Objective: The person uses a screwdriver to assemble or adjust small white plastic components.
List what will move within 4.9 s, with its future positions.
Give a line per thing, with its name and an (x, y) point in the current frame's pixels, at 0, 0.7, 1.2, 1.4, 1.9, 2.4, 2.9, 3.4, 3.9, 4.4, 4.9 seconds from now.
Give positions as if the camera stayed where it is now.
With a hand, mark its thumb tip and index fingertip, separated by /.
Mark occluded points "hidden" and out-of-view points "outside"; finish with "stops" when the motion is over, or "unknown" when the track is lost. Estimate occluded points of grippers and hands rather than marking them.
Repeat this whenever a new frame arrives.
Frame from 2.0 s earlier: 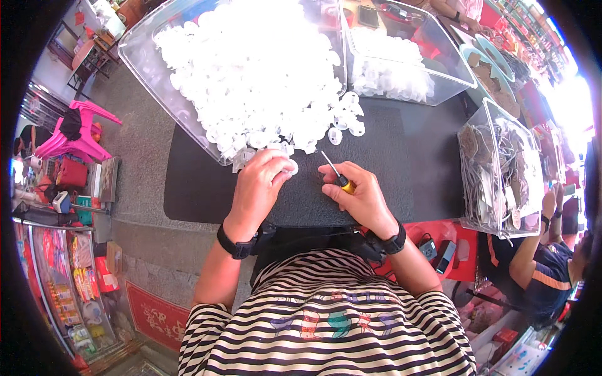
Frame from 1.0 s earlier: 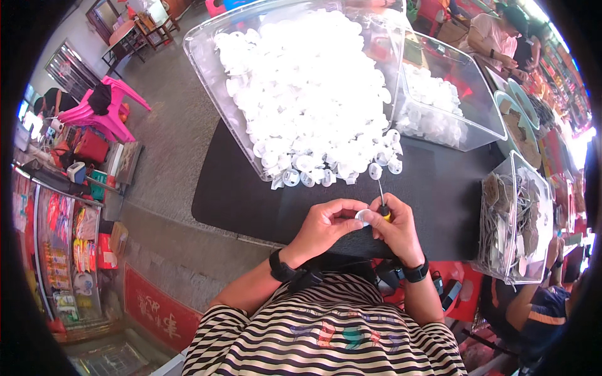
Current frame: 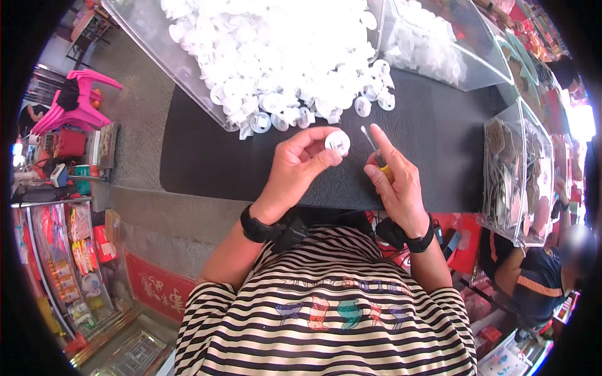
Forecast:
yellow and black screwdriver: (380, 160) (368, 151) (374, 152) (376, 159) (355, 154) (353, 155) (354, 156) (356, 163) stops
round white plastic component: (337, 143) (347, 155) (341, 147) (341, 146) (342, 146) (342, 149) (345, 152) (349, 161) (343, 153) stops
left hand: (336, 155)/(339, 134) (342, 160)/(344, 142) (340, 159)/(344, 138) (337, 155)/(342, 136) (339, 158)/(341, 136) (341, 163)/(343, 138) (344, 166)/(346, 142) (348, 172)/(352, 150) (341, 164)/(346, 138) (342, 168)/(347, 143) (344, 170)/(349, 149)
right hand: (369, 170)/(370, 134) (350, 158)/(350, 149) (355, 160)/(356, 150) (373, 168)/(368, 140) (372, 179)/(363, 151) (371, 179)/(361, 154) (374, 182)/(362, 154) (384, 182)/(367, 161) (382, 188)/(365, 161) (378, 188)/(361, 162) (376, 186)/(355, 162)

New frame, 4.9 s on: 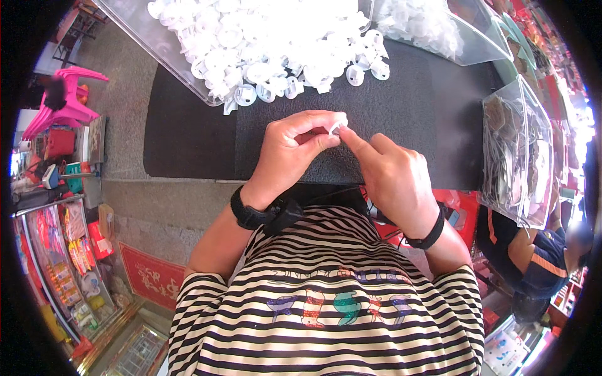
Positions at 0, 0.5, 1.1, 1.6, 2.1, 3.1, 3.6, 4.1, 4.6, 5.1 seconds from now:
left hand: (337, 141)/(341, 117) (334, 137)/(337, 114) (335, 137)/(339, 115) (332, 132)/(337, 112) (331, 131)/(336, 112) (329, 129)/(330, 108) (331, 129)/(334, 109) (332, 134)/(338, 115) (333, 137)/(338, 117) (329, 129)/(332, 107)

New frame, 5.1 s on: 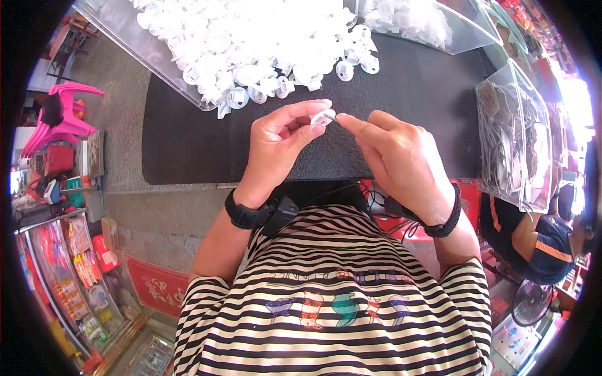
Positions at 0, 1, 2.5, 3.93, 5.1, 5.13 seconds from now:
yellow and black screwdriver: (334, 118) (357, 119) (361, 116) (335, 112) hidden hidden
round white plastic component: (323, 118) (331, 129) hidden hidden hidden hidden
round white plastic component: (344, 70) (344, 70) (335, 132) (321, 112) (326, 121) (326, 122)
left hand: (321, 125)/(323, 103) (329, 139)/(332, 114) (330, 137)/(333, 110) (322, 125)/(320, 101) (329, 133)/(330, 111) (328, 133)/(330, 111)
right hand: (366, 141)/(347, 120) (343, 125)/(349, 114) (341, 127)/(342, 114) (363, 140)/(345, 109) (369, 148)/(340, 119) (369, 146)/(341, 118)

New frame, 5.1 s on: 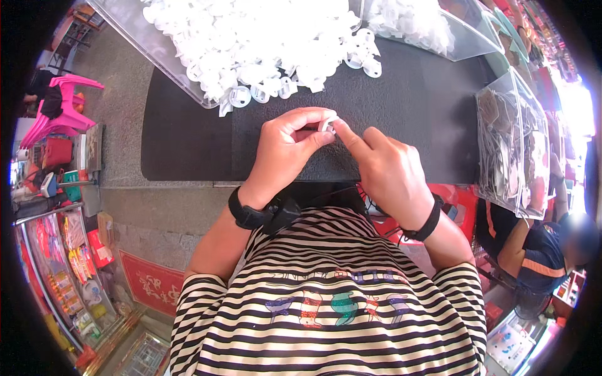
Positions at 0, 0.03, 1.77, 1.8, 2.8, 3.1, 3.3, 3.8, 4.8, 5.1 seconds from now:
left hand: (330, 136)/(333, 114) (330, 136)/(332, 114) (325, 140)/(329, 114) (325, 139)/(328, 114) (327, 138)/(327, 111) (329, 141)/(331, 115) (333, 146)/(335, 123) (325, 136)/(327, 112) (320, 133)/(321, 108) (322, 132)/(323, 108)

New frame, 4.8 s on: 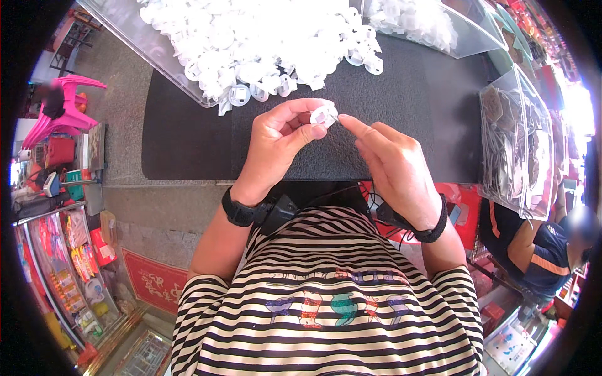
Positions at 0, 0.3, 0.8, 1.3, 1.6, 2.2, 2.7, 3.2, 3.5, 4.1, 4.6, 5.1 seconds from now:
yellow and black screwdriver: (336, 118) (335, 120) (334, 120) (356, 125) (370, 128) (362, 141) (374, 132) (338, 120) (336, 121) stops
right hand: (366, 148)/(348, 118) (365, 147)/(346, 120) (368, 148)/(348, 120) (366, 149)/(346, 122) (368, 141)/(353, 107) (362, 152)/(347, 117) (370, 151)/(357, 108) (366, 154)/(349, 122) (366, 154)/(348, 123) (363, 154)/(345, 123) (363, 153)/(346, 126) (358, 146)/(342, 122)

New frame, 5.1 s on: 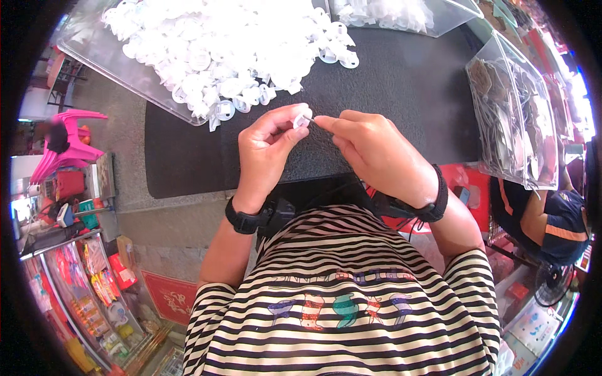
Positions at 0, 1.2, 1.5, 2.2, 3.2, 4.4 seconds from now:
yellow and black screwdriver: (311, 119) (341, 112) (341, 105) (362, 60) (330, 121) (335, 115)
round white plastic component: (302, 118) (306, 122) (314, 121) hidden hidden hidden
round white plastic component: (349, 59) (349, 59) (349, 59) (347, 58) (306, 134) (303, 129)
left hand: (303, 128)/(302, 109) (306, 132)/(301, 106) (314, 136)/(308, 110) (304, 132)/(299, 104) (298, 131)/(296, 105) (305, 140)/(305, 117)
right hand: (341, 141)/(321, 121) (331, 129)/(321, 90) (324, 125)/(319, 105) (349, 66)/(352, 49) (314, 138)/(313, 130) (310, 133)/(312, 116)

